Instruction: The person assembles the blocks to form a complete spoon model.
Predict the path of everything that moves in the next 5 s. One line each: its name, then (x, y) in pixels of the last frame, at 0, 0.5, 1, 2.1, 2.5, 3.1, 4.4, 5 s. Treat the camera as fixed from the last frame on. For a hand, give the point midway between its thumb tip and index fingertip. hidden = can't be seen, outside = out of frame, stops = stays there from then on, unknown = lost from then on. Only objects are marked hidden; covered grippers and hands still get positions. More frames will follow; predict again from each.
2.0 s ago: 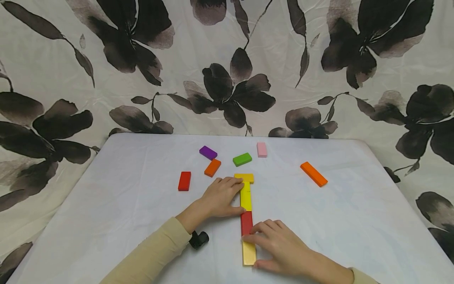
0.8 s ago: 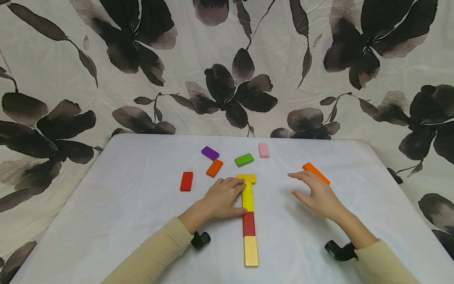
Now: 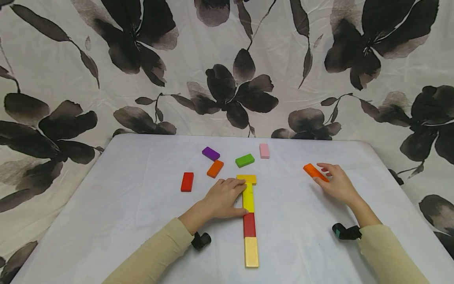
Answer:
long orange block: (316, 174) (316, 174) (316, 174) (291, 161) (274, 159) (253, 161) (247, 170) (246, 171)
right hand: (308, 171) (310, 176) (311, 176) (286, 163) (270, 160) (250, 162) (243, 169) (244, 169)

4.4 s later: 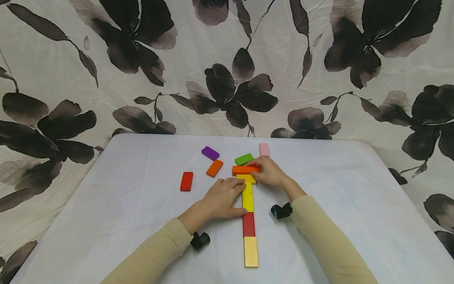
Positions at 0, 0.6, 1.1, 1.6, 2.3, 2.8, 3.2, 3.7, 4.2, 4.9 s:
right hand: (243, 169) (243, 169) (243, 169) (246, 160) (240, 157) (239, 159) (240, 160) (243, 158) stops

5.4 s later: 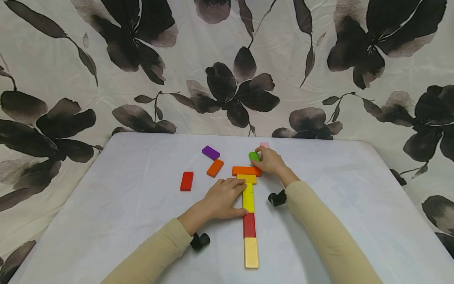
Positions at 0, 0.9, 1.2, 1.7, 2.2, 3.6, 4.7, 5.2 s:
short orange block: (215, 168) (215, 168) (215, 168) (215, 168) (215, 168) (218, 164) (222, 158) (229, 152)

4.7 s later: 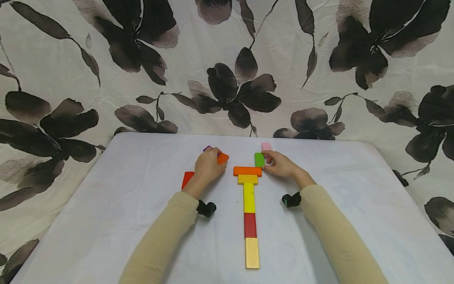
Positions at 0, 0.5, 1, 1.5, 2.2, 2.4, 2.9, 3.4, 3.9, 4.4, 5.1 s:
short orange block: (223, 159) (230, 152) (235, 153) (236, 155) (236, 156) (236, 156) (235, 160) stops
left hand: (217, 158) (224, 151) (229, 153) (230, 155) (230, 154) (230, 155) (227, 153) (213, 156) (194, 164) (185, 175) (184, 178)

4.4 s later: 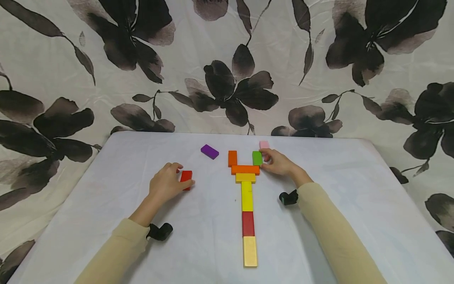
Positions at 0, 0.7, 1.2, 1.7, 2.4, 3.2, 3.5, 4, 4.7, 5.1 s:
bright red block: (186, 178) (186, 178) (185, 179) (184, 179) (204, 169) (235, 158) (242, 157) (246, 159) stops
left hand: (182, 174) (181, 178) (179, 178) (179, 178) (198, 169) (228, 158) (235, 157) (239, 157) stops

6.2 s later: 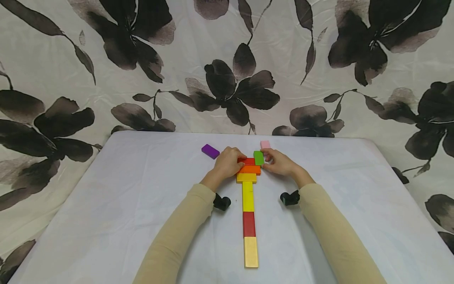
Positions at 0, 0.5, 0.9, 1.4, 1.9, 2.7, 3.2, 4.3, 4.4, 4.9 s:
purple block: (211, 151) (211, 151) (211, 151) (211, 152) (211, 152) (213, 152) (229, 148) (246, 152) stops
left hand: (239, 160) (235, 154) (217, 146) (205, 148) (203, 151) (206, 151) (221, 147) (237, 151) stops

